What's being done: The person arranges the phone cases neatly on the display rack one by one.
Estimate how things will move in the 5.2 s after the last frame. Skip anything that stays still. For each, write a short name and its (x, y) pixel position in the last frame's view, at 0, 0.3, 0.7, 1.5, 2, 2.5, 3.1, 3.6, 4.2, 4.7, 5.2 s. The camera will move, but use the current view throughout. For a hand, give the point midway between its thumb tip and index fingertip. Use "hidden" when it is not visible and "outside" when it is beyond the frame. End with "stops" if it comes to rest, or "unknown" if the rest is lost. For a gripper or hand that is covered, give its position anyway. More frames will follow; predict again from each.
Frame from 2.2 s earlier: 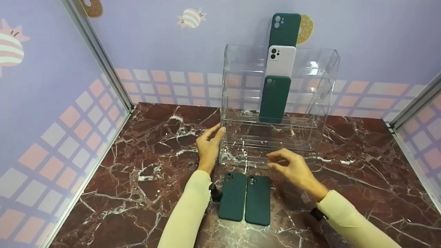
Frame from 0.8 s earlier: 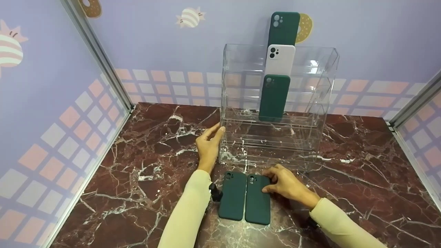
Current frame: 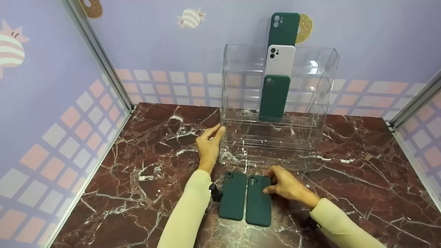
dark green phone case: (259, 200) (261, 201) (263, 199) (271, 163) (276, 134) (277, 120) (273, 121) stops
right hand: (262, 181) (262, 180) (264, 175) (281, 143) (289, 116) (289, 103) (283, 104) (280, 106) (280, 106) (283, 107) (274, 126)

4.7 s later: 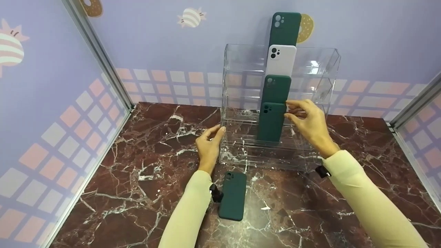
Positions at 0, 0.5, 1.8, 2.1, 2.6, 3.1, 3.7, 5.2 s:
dark green phone case: (233, 196) (233, 196) (233, 196) (233, 196) (233, 196) (233, 198) (236, 194) (268, 142)
right hand: (283, 107) (274, 126) (240, 171) (239, 173) (238, 178) (239, 178) (241, 173) (277, 126)

